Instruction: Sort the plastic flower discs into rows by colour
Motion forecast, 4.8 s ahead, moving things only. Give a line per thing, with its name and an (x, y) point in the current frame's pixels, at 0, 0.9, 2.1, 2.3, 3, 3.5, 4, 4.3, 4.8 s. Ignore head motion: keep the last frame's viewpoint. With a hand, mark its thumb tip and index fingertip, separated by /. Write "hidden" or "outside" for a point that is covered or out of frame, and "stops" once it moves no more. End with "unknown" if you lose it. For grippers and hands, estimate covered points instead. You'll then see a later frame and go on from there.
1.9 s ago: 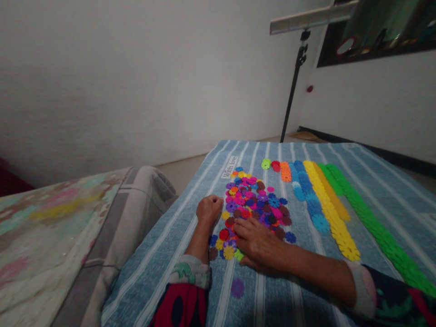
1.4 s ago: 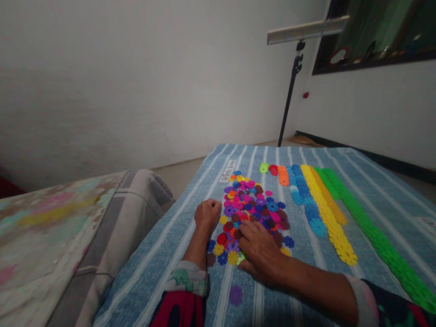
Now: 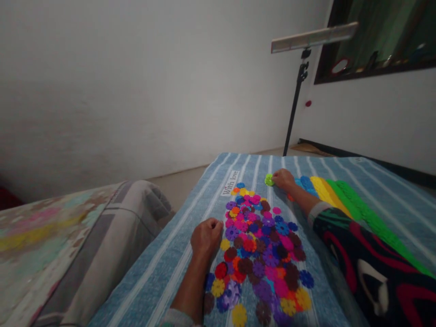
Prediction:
left hand: (219, 222)/(220, 230) (220, 221)/(221, 227) (233, 232)/(228, 231) (234, 232)/(229, 231) (231, 229)/(227, 227) stops
right hand: (276, 179)/(273, 179) (262, 213)/(264, 212) (262, 260)/(260, 245) (271, 266)/(267, 250) (273, 295)/(265, 265) (277, 302)/(268, 284) (283, 290)/(273, 278) (286, 287)/(275, 274) (276, 298)/(269, 278)

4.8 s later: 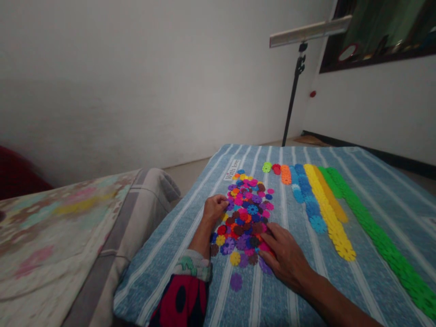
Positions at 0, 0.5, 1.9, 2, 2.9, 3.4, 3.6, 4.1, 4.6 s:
right hand: (263, 250)/(258, 237) (265, 247)/(260, 235) (266, 245)/(262, 233) (263, 242)/(260, 229) (254, 230)/(252, 228) (254, 232)/(248, 226) (260, 225)/(256, 223) (251, 238)/(251, 232) (253, 236)/(252, 229)

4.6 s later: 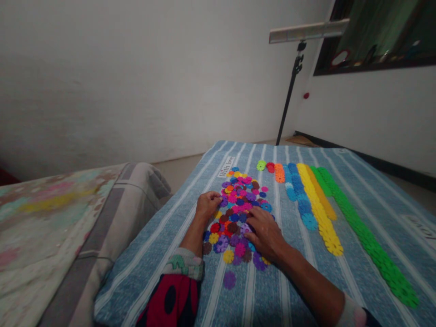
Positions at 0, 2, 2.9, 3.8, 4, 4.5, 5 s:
purple flower disc: hidden (253, 211) (237, 200) (222, 191) stops
purple flower disc: (259, 261) (259, 261) (258, 260) (256, 259) (258, 260) (249, 243) (251, 229)
left hand: (221, 199)/(221, 199) (252, 214)/(250, 211) (237, 200)/(234, 199) (220, 193)/(218, 191) stops
right hand: (246, 234)/(245, 227) (255, 213)/(256, 211) (265, 259)/(259, 257) (261, 269)/(259, 257) (262, 262)/(260, 257) (251, 243)/(257, 241) (256, 232)/(260, 236)

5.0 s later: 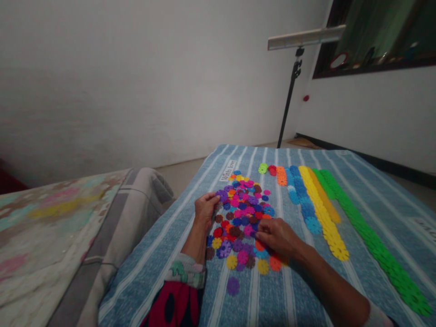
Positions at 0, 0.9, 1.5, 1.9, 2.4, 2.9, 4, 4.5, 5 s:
purple flower disc: (223, 196) (232, 201) (253, 210) (254, 211) (254, 213) (253, 201) (261, 172) stops
purple flower disc: (255, 233) (256, 221) (253, 219) (255, 219) (254, 219) (254, 203) (260, 173) stops
left hand: (221, 197)/(219, 194) (232, 201)/(230, 198) (250, 215)/(250, 212) (252, 219)/(251, 213) (252, 220)/(254, 214) (243, 208)/(243, 203) (219, 199)/(220, 201) (219, 199)/(221, 201) unknown
right hand: (259, 236)/(263, 240) (261, 219)/(262, 226) (258, 216)/(259, 220) (257, 218)/(254, 216) (256, 218)/(256, 214) (257, 202)/(255, 200) (259, 168)/(262, 169) unknown

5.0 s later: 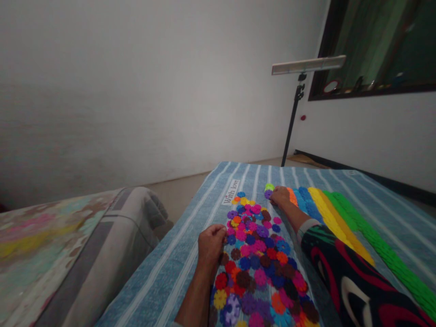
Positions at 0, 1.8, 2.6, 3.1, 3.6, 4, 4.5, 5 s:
purple flower disc: hidden hidden hidden hidden hidden hidden (261, 229) (264, 217)
right hand: (268, 193)/(271, 193) (268, 189)/(270, 191) (272, 198)/(273, 199) (267, 200)/(266, 197) (265, 201)/(267, 198) (267, 201)/(269, 198) (266, 234)/(266, 226) (267, 214)/(270, 213)

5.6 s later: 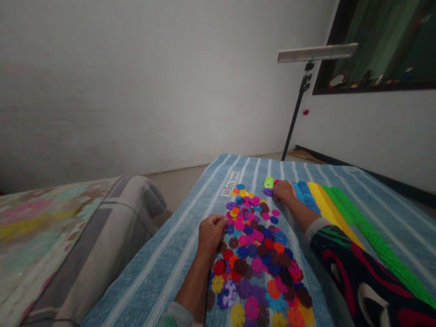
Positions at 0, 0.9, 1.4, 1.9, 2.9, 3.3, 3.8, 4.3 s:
purple flower disc: (230, 205) (230, 205) (230, 205) (230, 203) (267, 192) stops
right hand: (269, 189)/(272, 192) (268, 195)/(273, 195) (233, 206)/(237, 202) (232, 202)/(232, 202) (270, 194)/(271, 195) (269, 196)/(270, 191) (269, 196)/(270, 190) (269, 195)/(265, 190)

